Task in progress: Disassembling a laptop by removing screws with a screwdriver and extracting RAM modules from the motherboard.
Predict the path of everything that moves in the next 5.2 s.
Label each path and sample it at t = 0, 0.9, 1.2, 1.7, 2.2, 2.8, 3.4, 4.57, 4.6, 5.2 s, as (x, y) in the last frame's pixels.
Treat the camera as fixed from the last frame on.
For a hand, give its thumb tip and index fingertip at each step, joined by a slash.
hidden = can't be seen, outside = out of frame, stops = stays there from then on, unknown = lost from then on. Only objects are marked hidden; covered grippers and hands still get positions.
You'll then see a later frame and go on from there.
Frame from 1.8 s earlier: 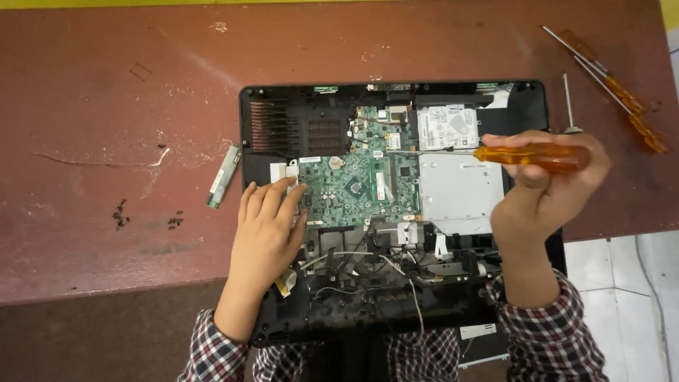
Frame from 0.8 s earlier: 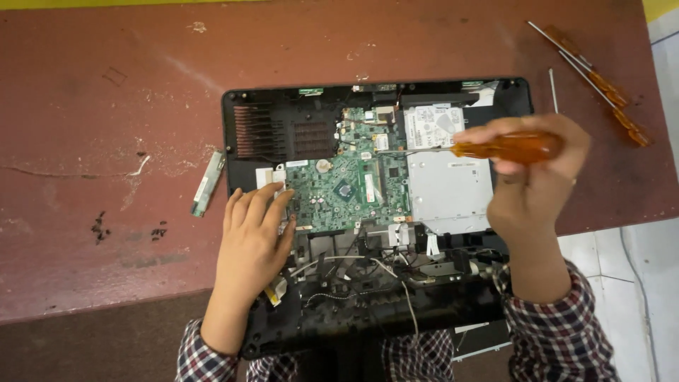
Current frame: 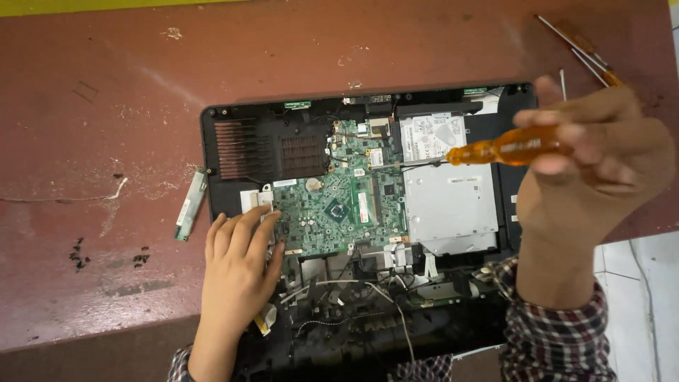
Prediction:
orange-handled screwdriver: (469, 155) (464, 163) (457, 169) (454, 191) (471, 167) (463, 165) (466, 169) (460, 181) stops
right hand: (542, 158)/(573, 143) (528, 220)/(523, 172) (525, 176)/(525, 165) (478, 239)/(512, 193) (495, 156)/(585, 168) (540, 182)/(542, 155) (495, 177)/(542, 168) (515, 195)/(523, 179) (522, 196)/(534, 161) (481, 227)/(510, 187)

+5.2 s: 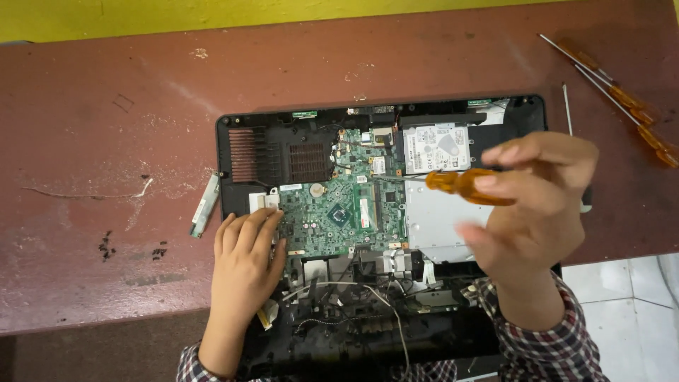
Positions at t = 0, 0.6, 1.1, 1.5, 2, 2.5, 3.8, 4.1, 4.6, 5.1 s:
orange-handled screwdriver: (446, 181) (461, 168) (461, 168) (460, 169) (451, 170) (448, 167) (455, 164) (458, 162) (437, 179) (428, 194)
right hand: (463, 221)/(490, 184) (503, 174)/(528, 141) (496, 172)/(522, 142) (500, 174)/(524, 140) (494, 176)/(510, 146) (531, 166)/(515, 138) (491, 168)/(522, 135) (496, 166)/(528, 128) (488, 178)/(488, 172) (468, 200)/(464, 211)

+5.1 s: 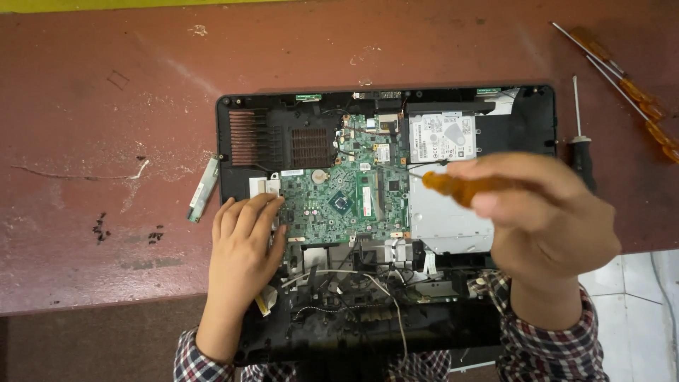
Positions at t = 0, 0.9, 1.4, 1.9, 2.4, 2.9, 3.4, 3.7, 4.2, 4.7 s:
orange-handled screwdriver: (443, 185) (464, 163) (472, 152) (464, 164) (463, 154) (457, 174) (471, 151) (489, 146) stops
right hand: (485, 192)/(483, 202) (534, 178)/(531, 173) (540, 160)/(551, 122) (489, 162)/(523, 150) (492, 165)/(525, 142) (533, 188)/(529, 159) (514, 156)/(526, 143) (556, 149)/(588, 117) (557, 146)/(589, 117) (559, 150)/(594, 120)

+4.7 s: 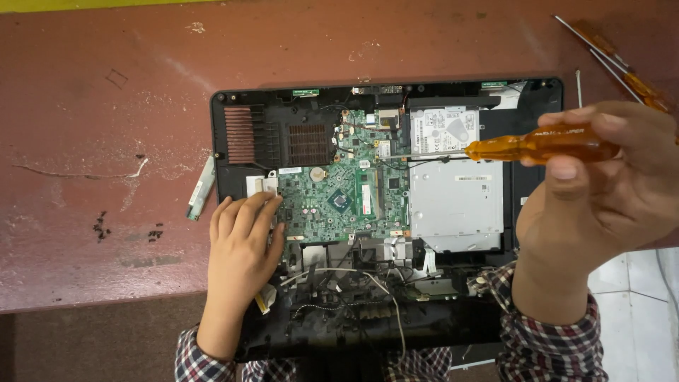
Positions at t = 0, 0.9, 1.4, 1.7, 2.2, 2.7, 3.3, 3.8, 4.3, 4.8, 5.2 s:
orange-handled screwdriver: (495, 149) (494, 150) (491, 149) (494, 145) (479, 153) (450, 168) (491, 157) (470, 151) (500, 161) (500, 187) (479, 214)
tiny screw: hidden hidden hidden hidden hidden hidden hidden hidden (369, 168) (310, 218) (290, 238)
left hand: (280, 223)/(278, 199) (279, 223)/(278, 199) (279, 223)/(278, 199) (279, 223)/(278, 199) (281, 224)/(278, 198) (280, 222)/(279, 198) (280, 223)/(277, 199) (279, 223)/(277, 200) (280, 225)/(278, 200) (299, 243)/(291, 218) (288, 249)/(290, 238)
right hand: (565, 153)/(603, 121) (561, 158)/(599, 124) (558, 151)/(592, 120) (560, 145)/(595, 117) (534, 166)/(563, 131) (511, 186)/(507, 168) (577, 165)/(583, 132) (544, 160)/(544, 132) (610, 179)/(632, 136) outside outside

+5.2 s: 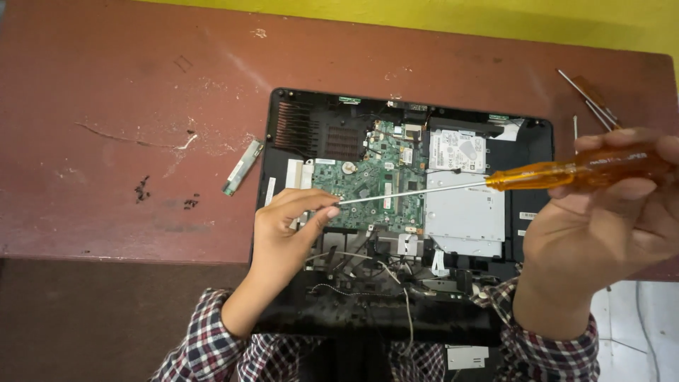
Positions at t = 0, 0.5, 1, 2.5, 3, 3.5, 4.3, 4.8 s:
orange-handled screwdriver: (509, 179) (468, 197) (451, 201) (496, 231) (529, 246) (442, 269) (449, 262) (426, 271)
left hand: (336, 212)/(338, 204) (211, 223)/(206, 223) (172, 134)/(169, 137) (261, 256)/(268, 238) unknown
right hand: (654, 175)/(654, 148) (522, 195)/(547, 183) (514, 198)/(521, 181) (572, 272)/(574, 232) (577, 283)/(556, 258) (444, 304)/(451, 280) (458, 298)/(461, 277) (419, 309)/(427, 286)

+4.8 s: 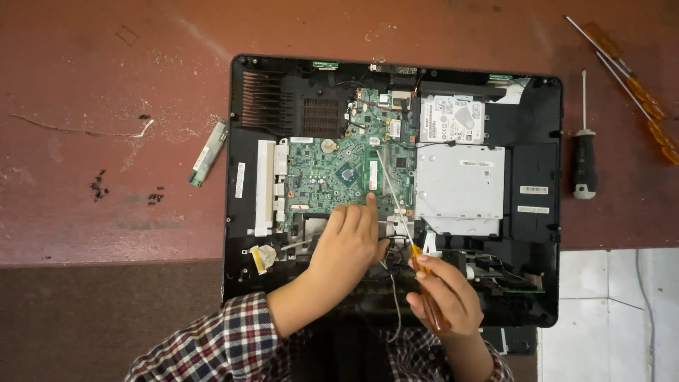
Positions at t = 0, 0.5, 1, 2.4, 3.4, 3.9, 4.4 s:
orange-handled screwdriver: (417, 257) (472, 248) hidden (398, 225) (398, 218) (400, 220) (406, 215)
left hand: (388, 239)/(372, 195) (385, 226)/(369, 200) (363, 144)/(349, 141) (369, 144)/(357, 137) (369, 143)/(358, 137) (360, 147)/(354, 143) (366, 169)/(360, 148)
right hand: (410, 298)/(418, 273) (500, 282)/(491, 259) (434, 263)/(434, 237) (397, 229)/(379, 195) (396, 227)/(375, 191) (395, 228)/(376, 193) (402, 228)/(388, 185)

